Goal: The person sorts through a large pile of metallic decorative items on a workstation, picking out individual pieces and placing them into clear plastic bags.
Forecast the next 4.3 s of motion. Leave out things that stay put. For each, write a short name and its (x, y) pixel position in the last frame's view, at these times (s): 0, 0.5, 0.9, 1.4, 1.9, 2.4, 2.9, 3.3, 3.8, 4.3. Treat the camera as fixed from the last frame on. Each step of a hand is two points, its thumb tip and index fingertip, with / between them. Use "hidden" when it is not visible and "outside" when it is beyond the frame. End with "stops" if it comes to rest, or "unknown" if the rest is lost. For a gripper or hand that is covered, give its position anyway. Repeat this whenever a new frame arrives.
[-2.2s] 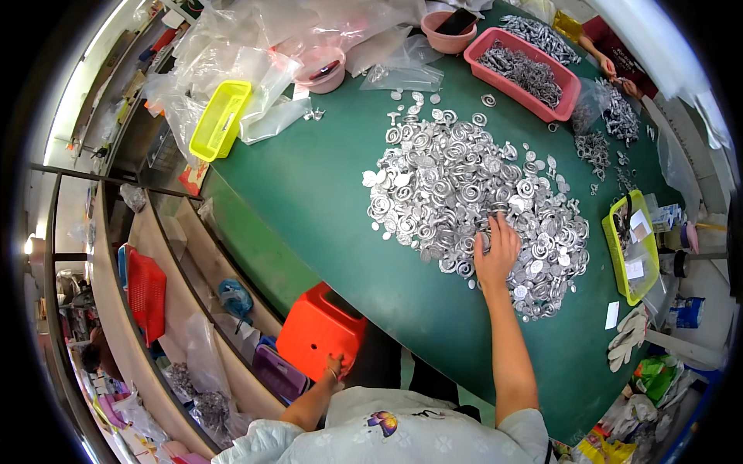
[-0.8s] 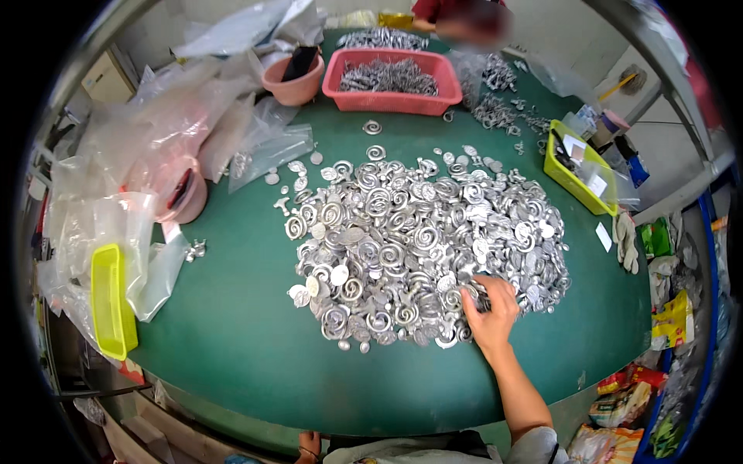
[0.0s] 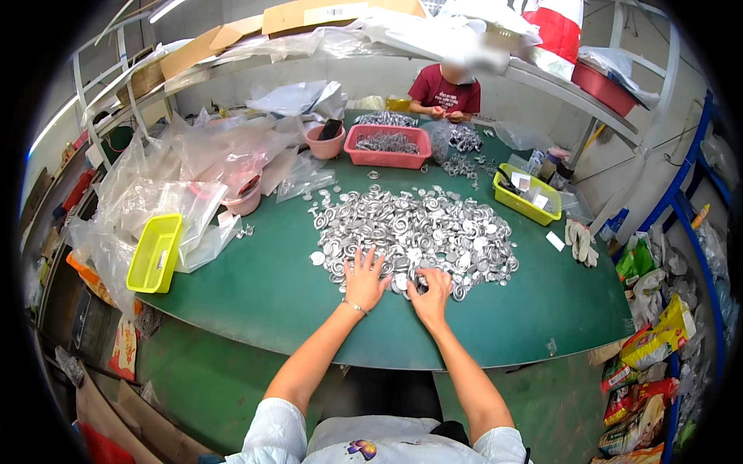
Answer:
small silver metal piece: hidden hidden hidden hidden hidden hidden hidden (450, 280) (453, 270) (440, 314)
left hand: (387, 280)/(381, 255) (373, 293)/(379, 270) (357, 299)/(369, 281) (402, 301)/(409, 285) (381, 274)/(384, 266) (366, 263)/(369, 247) (383, 296)/(381, 289) (367, 297)/(367, 289) (370, 268)/(372, 258) (380, 287)/(381, 263)
right hand: (410, 284)/(419, 273) (403, 281)/(417, 260) (399, 323)/(394, 299) (429, 254)/(431, 232) (414, 303)/(411, 286) (412, 285)/(418, 259) (413, 292)/(415, 275) (440, 281)/(446, 278) (456, 269)/(451, 262) (440, 317)/(442, 307)

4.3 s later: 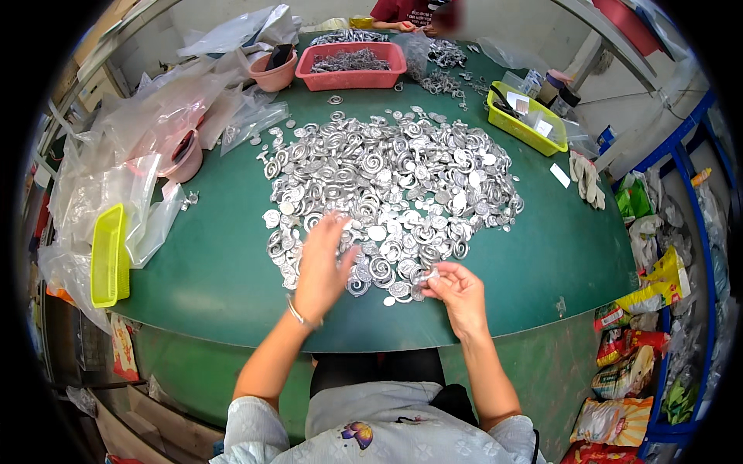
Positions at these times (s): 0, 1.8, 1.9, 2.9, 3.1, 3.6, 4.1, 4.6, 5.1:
clear plastic bag: hidden hidden hidden outside outside outside outside (271, 318) (293, 319)
left hand: (350, 249)/(346, 219) (310, 236)/(311, 201) (294, 207)/(290, 171) unknown
right hand: (431, 280)/(432, 266) (447, 262)/(446, 252) (448, 262)/(448, 253) (435, 282)/(438, 275) (438, 282)/(441, 270) outside outside (303, 271)/(297, 180) (344, 306)/(347, 333)

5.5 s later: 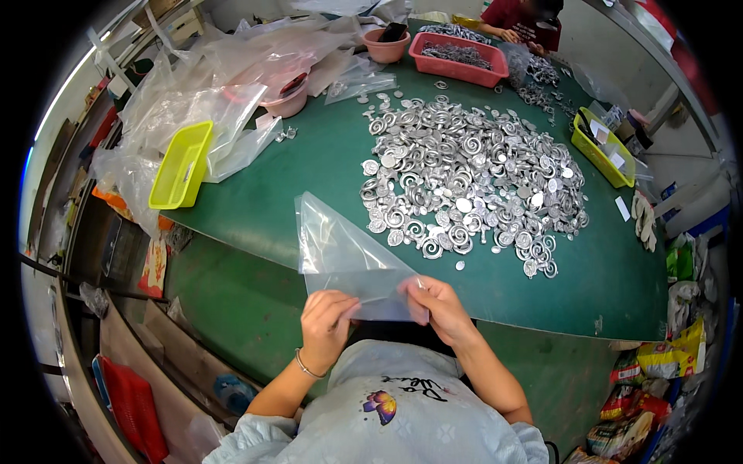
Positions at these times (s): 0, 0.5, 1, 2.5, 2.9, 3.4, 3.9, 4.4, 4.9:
clear plastic bag: (351, 267) (340, 269) (308, 169) (295, 178) stops
handful of silver oval medallions: hidden hidden hidden (408, 285) (413, 295) (409, 290) (414, 288) (411, 298) (423, 295)
left hand: (359, 311)/(356, 302) (360, 318)/(346, 317) (249, 206)/(254, 193) (402, 274)/(424, 266) (415, 279)/(429, 269) (407, 271)/(425, 265) (413, 261)/(426, 257) (421, 286)/(431, 270) (434, 283)/(443, 262)
right hand: (412, 279)/(401, 295) (376, 298)/(401, 306) (346, 230)/(362, 227) (442, 253)/(445, 242) (441, 253)/(447, 244) (444, 248)/(449, 236) (439, 256)/(444, 252) (463, 272)/(466, 248) (465, 228)/(473, 218)

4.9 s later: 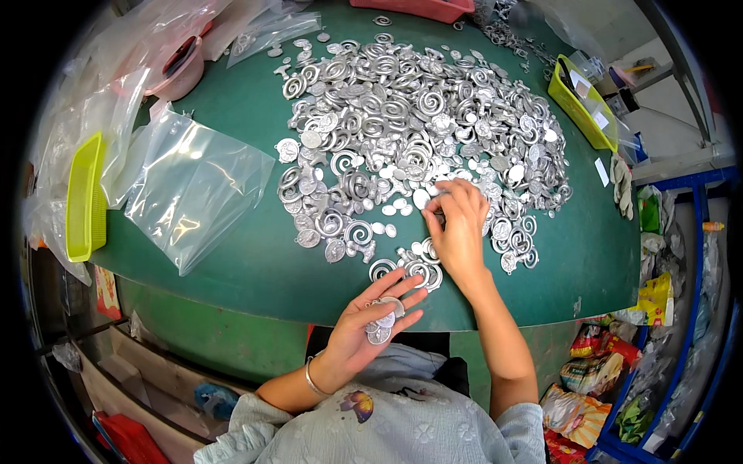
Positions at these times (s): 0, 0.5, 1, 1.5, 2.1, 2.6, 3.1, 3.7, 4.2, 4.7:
handful of silver oval medallions: (383, 320) (388, 318) (405, 330) (422, 328) (429, 319) (442, 312) (438, 328) (445, 325) (442, 326) (445, 331)
left hand: (395, 308)/(403, 269) (397, 302)/(407, 266) (421, 312)/(432, 286) (434, 310)/(445, 292) (437, 300)/(447, 278) (447, 302)/(453, 281) (450, 312)/(459, 292) (455, 311)/(460, 292) (451, 315)/(457, 296) (453, 319)/(460, 301)
right hand: (425, 213)/(436, 201) (431, 213)/(436, 207) (463, 221)/(465, 206) (475, 240)/(484, 229) (466, 287)/(472, 280) (486, 272)/(488, 267) (502, 264)/(511, 259) (521, 256)/(526, 253) (643, 286)/(640, 278) (492, 265)/(510, 239)

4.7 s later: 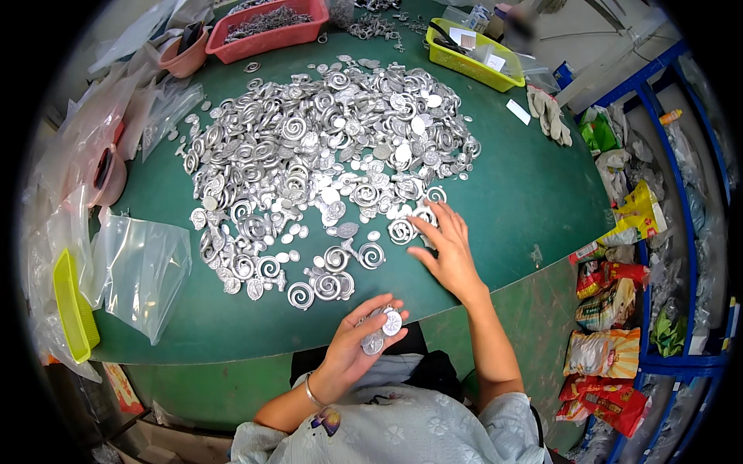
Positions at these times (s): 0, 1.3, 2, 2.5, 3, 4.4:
clear plastic bag: (142, 275) (142, 275) (142, 275) (142, 275) (116, 276) (124, 286)
handful of silver oval medallions: (382, 331) (377, 327) (363, 314) (189, 295) (126, 279) (124, 278)
left hand: (382, 317)/(390, 297) (379, 316)/(383, 292) (343, 296)/(363, 278) (171, 289)/(172, 279) (100, 309)/(106, 297) (281, 289)/(295, 270)
right hand: (417, 250)/(422, 219) (404, 225)/(416, 210) (366, 278)/(368, 272) (374, 263)/(372, 254) (393, 252)/(389, 248) (359, 274)/(348, 248)

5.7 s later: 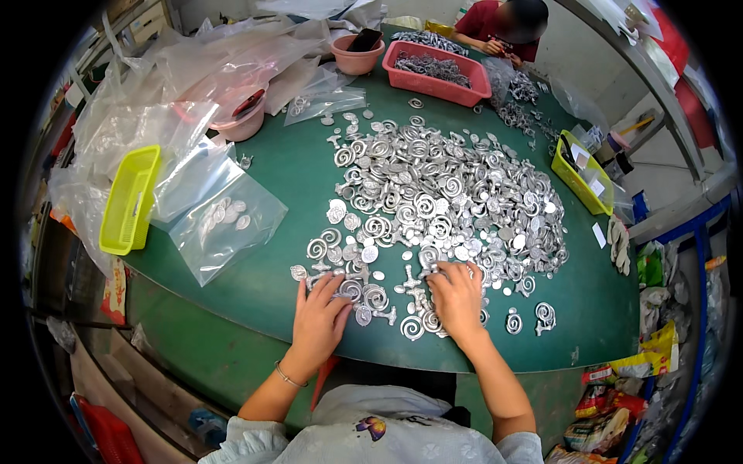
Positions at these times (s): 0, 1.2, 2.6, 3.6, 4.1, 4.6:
handful of silver T-shaped pieces: hidden (407, 346) (396, 355) (388, 355) (381, 350) (381, 358)
left hand: (348, 310)/(347, 303) (400, 328)/(419, 326) (403, 347)/(414, 328) (381, 335)/(401, 327) (372, 340)/(390, 328) (372, 348)/(383, 328)
right hand: (432, 284)/(432, 275) (428, 324)/(426, 313) (433, 303)/(436, 294) (409, 312)/(410, 303) (398, 333)/(398, 323) (401, 323)/(403, 315)

